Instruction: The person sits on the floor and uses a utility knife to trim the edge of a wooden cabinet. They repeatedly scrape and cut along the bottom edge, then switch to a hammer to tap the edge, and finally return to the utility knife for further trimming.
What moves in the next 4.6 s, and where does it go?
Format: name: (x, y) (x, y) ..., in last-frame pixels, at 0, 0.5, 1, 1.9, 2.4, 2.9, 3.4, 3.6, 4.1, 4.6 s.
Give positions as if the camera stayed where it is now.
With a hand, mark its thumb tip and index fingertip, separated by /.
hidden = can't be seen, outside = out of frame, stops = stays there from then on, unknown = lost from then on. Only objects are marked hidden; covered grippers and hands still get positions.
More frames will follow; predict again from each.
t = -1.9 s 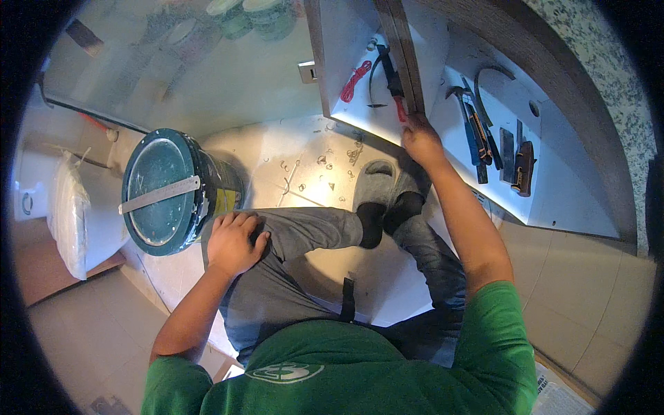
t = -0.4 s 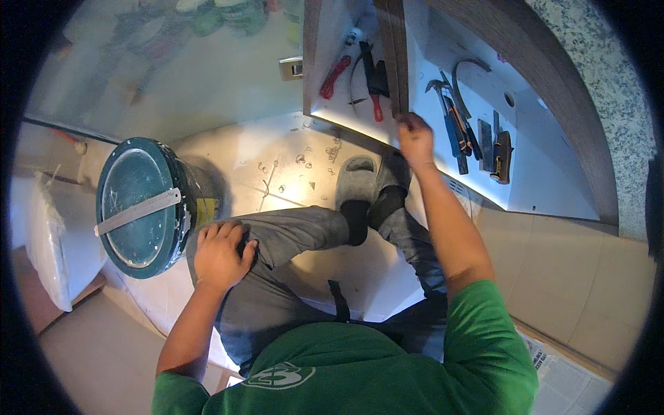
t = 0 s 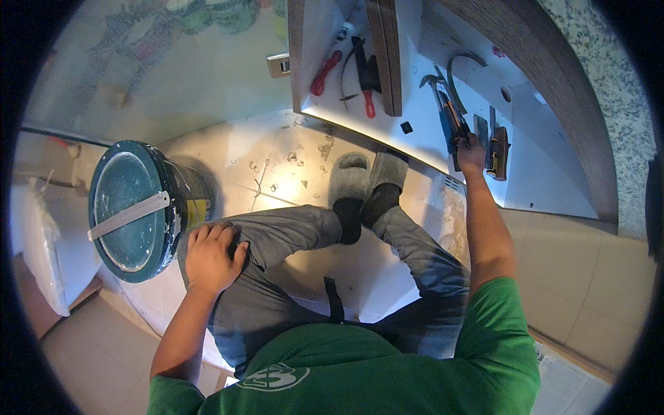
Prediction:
orange and black utility knife: (454, 118) (450, 118) (455, 114) (412, 331) (423, 374) (405, 396) (376, 408) (363, 410) (401, 367) (443, 343)
left hand: (243, 245)/(233, 231) (242, 246)/(231, 232) (245, 243)/(233, 231) (306, 255)/(314, 236) (394, 351)/(407, 305) (407, 346)/(409, 320) (396, 323)/(375, 330) (397, 328)/(379, 332) (345, 133)/(319, 51) outside
right hand: (462, 136)/(464, 135) (451, 129)/(460, 126) (457, 128)/(464, 125) (397, 320)/(396, 270) (416, 341)/(404, 327) (403, 339)/(391, 326) (389, 358)/(372, 324) (378, 343)/(366, 315) (444, 287)/(435, 283) (477, 293)/(467, 296)

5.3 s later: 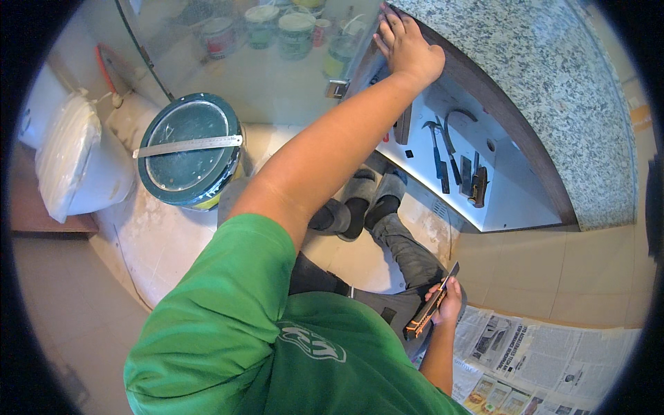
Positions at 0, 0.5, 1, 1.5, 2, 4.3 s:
orange and black utility knife: (432, 305) (432, 304) (430, 306) (430, 305) (431, 305) (328, 89)
left hand: (434, 48)/(398, 14) (428, 50)/(400, 22) (401, 16)/(385, 15) (394, 16)/(376, 23) (384, 44)/(359, 45) (227, 112)/(228, 95)
right hand: (454, 277)/(445, 281) (454, 276)/(445, 281) (454, 277)/(445, 281) (453, 277)/(444, 281) (454, 277)/(444, 280) (380, 56)/(374, 59)

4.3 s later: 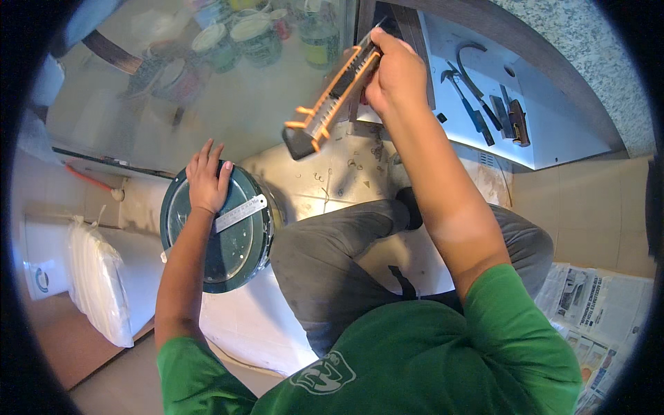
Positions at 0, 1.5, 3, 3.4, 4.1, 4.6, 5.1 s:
orange and black utility knife: (332, 95) (303, 64) (298, 51) (318, 85) (309, 65) (322, 107) (340, 105)
right hand: (376, 30)/(371, 35) (378, 2)/(374, 7) (370, 3)/(366, 7) (368, 39)/(365, 49) (373, 7)/(369, 9) (364, 58)/(362, 60) (379, 47)/(375, 53)

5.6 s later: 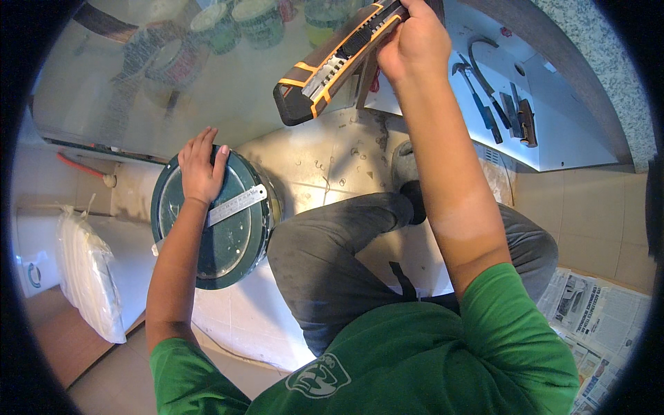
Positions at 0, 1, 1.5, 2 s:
orange and black utility knife: (337, 60) (331, 51) (335, 94) (315, 27)
right hand: outside outside (379, 57)/(377, 59) outside

